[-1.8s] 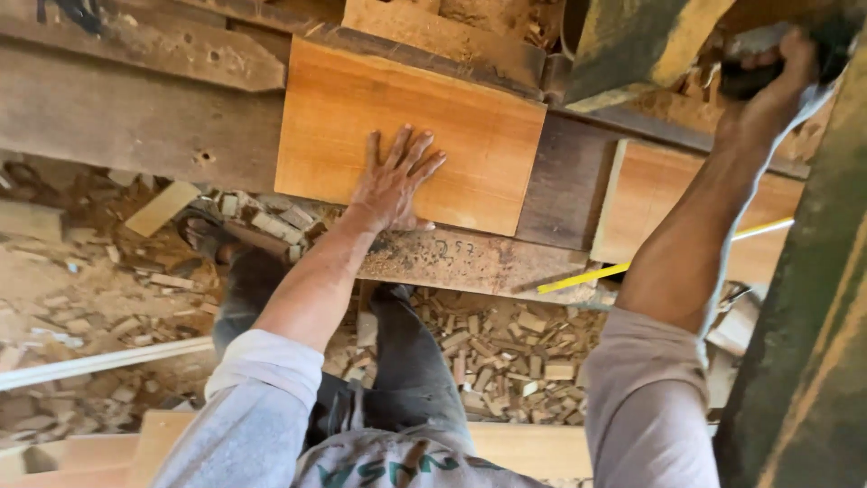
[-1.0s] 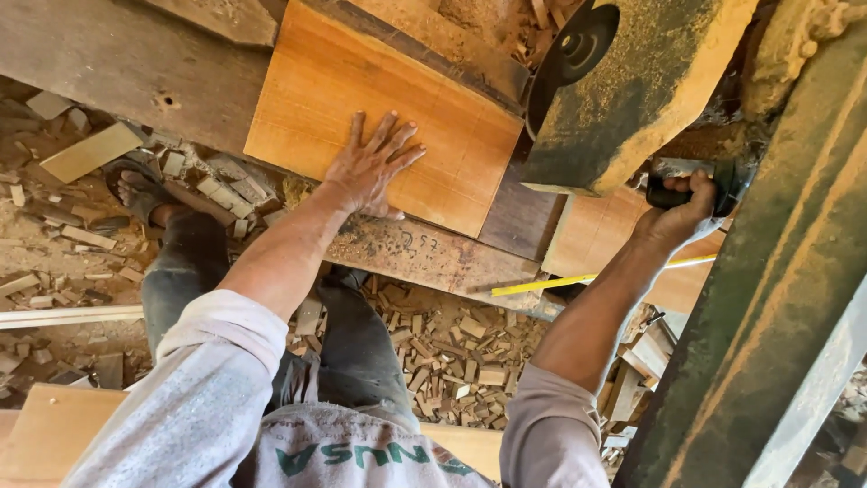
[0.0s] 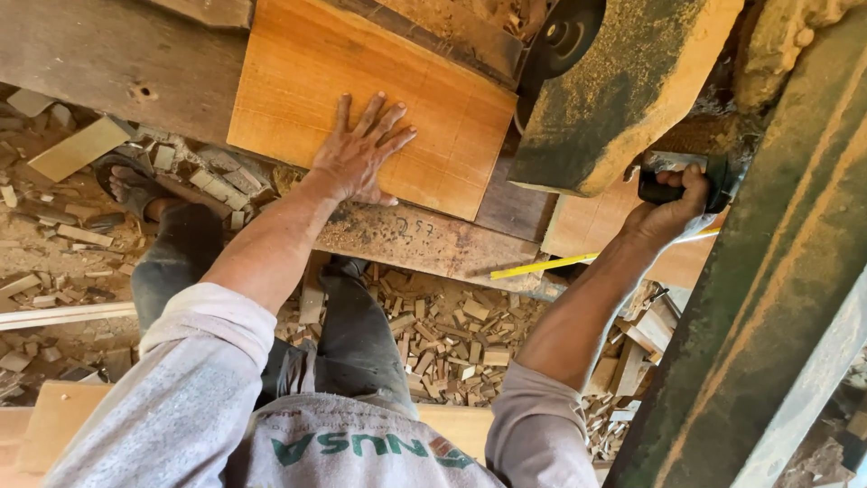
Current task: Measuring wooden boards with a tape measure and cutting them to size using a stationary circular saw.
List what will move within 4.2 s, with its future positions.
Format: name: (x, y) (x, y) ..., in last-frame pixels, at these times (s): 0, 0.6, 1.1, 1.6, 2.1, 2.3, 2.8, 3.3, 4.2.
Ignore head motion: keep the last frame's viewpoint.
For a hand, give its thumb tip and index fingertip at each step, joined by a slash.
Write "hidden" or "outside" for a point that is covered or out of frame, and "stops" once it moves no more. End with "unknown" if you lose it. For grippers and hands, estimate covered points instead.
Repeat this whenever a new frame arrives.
circular saw head with guard and handle: (623, 88) (614, 109) (610, 126) (604, 141) (599, 155) (597, 160) (591, 175) (586, 186) (571, 214)
right hand: (690, 171)/(687, 177) (681, 200)/(674, 199) (672, 217)/(670, 213) (663, 238)/(659, 237) (652, 258)/(650, 259) (647, 265)/(640, 269) (637, 286)/(632, 290) (629, 303)/(624, 311) (606, 349)/(610, 353)

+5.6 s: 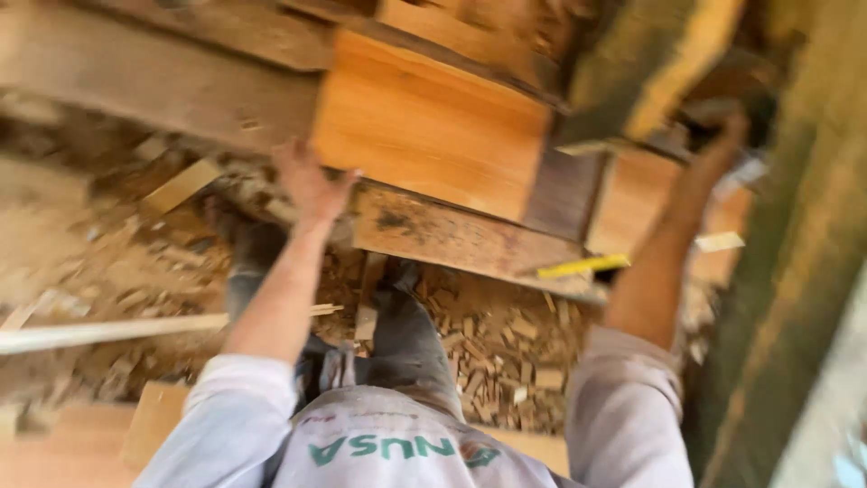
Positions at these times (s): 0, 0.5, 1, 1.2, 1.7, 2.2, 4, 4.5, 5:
short orange wooden board: (431, 129) (447, 143) (351, 187) (286, 226) (210, 308) outside stops
long orange wooden board: (650, 210) (650, 210) (650, 210) (650, 210) (650, 210) (650, 210) (650, 210) (650, 210) (741, 259)
circular saw head with guard and handle: (650, 68) hidden hidden hidden hidden hidden (583, 68) stops
yellow tape measure: (603, 263) hidden hidden hidden hidden hidden (737, 293) (725, 318) (595, 277)
left hand: (366, 169)/(313, 134) (360, 180)/(344, 176) (212, 263)/(231, 248) (253, 297)/(261, 282) (159, 364)/(165, 357) (65, 296)/(53, 304) unknown

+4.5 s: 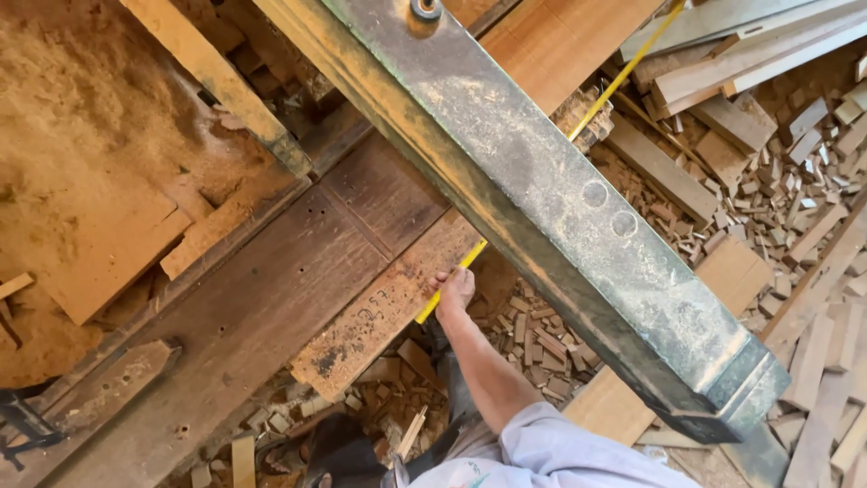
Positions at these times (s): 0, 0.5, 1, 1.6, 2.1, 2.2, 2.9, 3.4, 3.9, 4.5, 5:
long orange wooden board: (569, 43) (553, 61) (454, 144) (390, 204) (416, 187) (407, 193) (375, 189) (350, 209) (328, 224) (352, 222) (326, 220)
yellow tape measure: (592, 111) (476, 209) stops
right hand: (460, 264)/(453, 265) (465, 213)/(471, 213) (449, 197)/(450, 216) (407, 327)/(410, 330) (461, 194)/(498, 190) (450, 197)/(476, 195) (422, 187)/(451, 186) (405, 204)/(444, 207) (366, 234)/(410, 237) (403, 237)/(430, 228) unknown

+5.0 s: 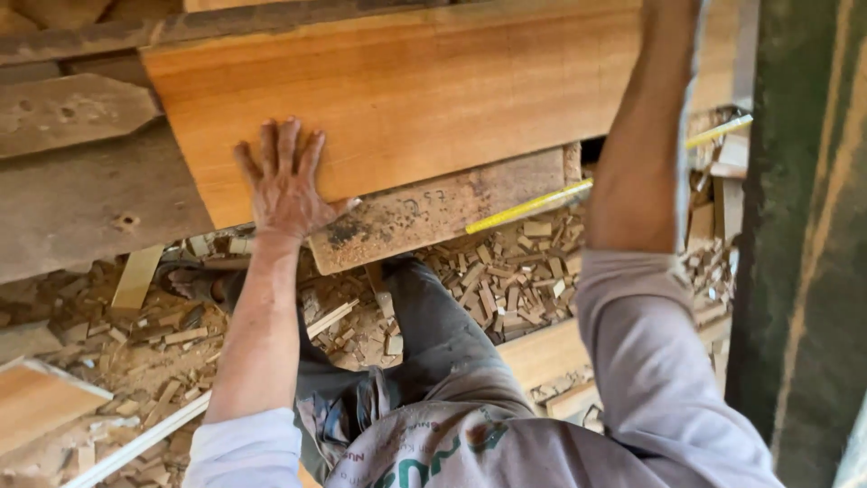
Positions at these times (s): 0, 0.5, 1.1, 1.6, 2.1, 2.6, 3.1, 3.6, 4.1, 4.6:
long orange wooden board: (454, 95) (432, 84) (405, 90) (396, 92) (403, 95) (400, 96) (396, 100) (395, 105) stops
circular saw head with guard and handle: hidden hidden outside outside outside outside (531, 23) (530, 50) (537, 83) (544, 127)

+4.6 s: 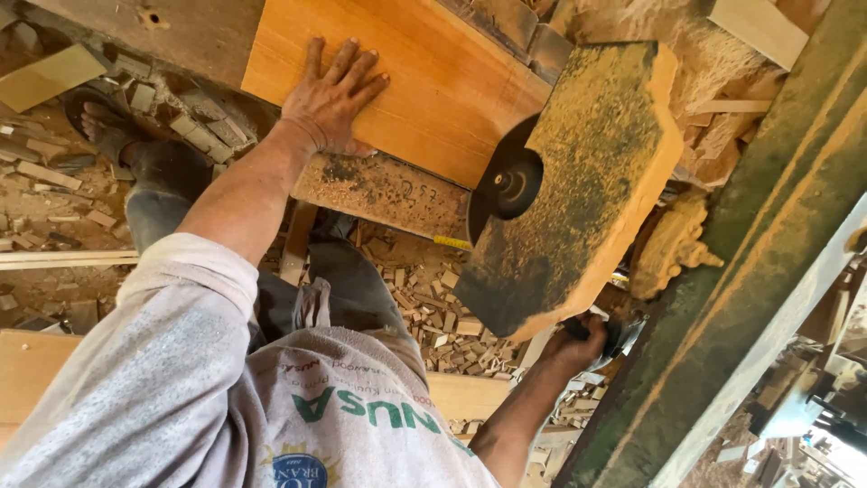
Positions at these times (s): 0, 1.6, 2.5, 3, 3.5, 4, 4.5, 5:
long orange wooden board: (454, 106) (589, 197) (589, 197) (589, 197) (569, 170) (551, 192) (521, 201) (344, 183)
short orange wooden board: hidden (389, 116) (123, 128) outside outside stops
circular saw head with guard and handle: (576, 190) (654, 73) stops
left hand: (375, 155)/(390, 75) (296, 151)/(272, 149) (1, 304)/(24, 285) (104, 213)/(82, 208) (146, 229)/(111, 219) (209, 238)/(171, 211) (343, 219)/(325, 194) (180, 207)/(162, 200)
right hand: (595, 321)/(598, 323) (647, 133)/(658, 127) (286, 151)/(270, 142) (241, 194)/(251, 172) (498, 170)/(531, 176) (511, 234)/(520, 251) (434, 235)/(433, 249) (447, 247)/(456, 244)

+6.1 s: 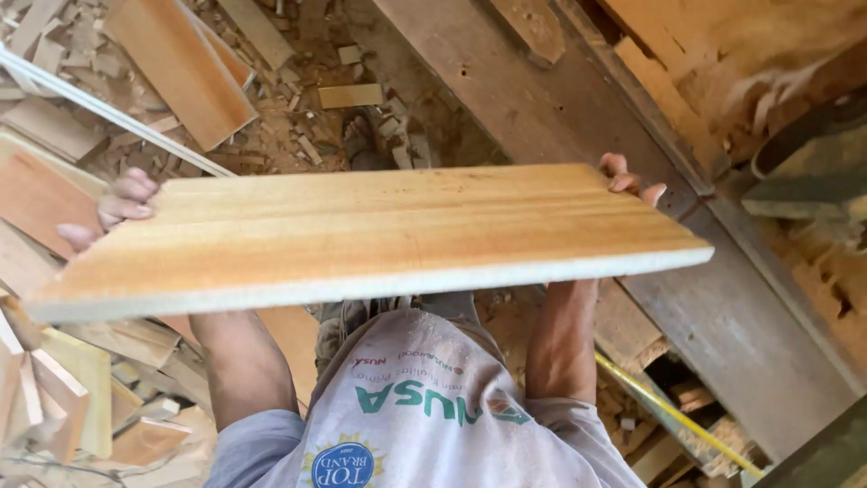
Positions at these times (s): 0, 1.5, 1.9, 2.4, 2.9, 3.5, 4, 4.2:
long orange wooden board: (379, 233) (369, 253) (527, 215) (615, 205) (626, 198) (659, 154) (646, 153) (647, 152)
left hand: (82, 244)/(82, 222) (88, 238)/(150, 173) (323, 115)/(337, 127) (522, 140)/(497, 114) (473, 180)/(495, 132) (511, 142)/(525, 98) (500, 145)/(516, 99) (501, 146)/(516, 100)
right hand: (646, 213)/(637, 183) (581, 153)/(548, 114) (705, 328)/(678, 303) (656, 313)/(666, 318) (600, 325)/(664, 332) (645, 297)/(701, 311) (630, 297)/(691, 306) (630, 296)/(691, 306)

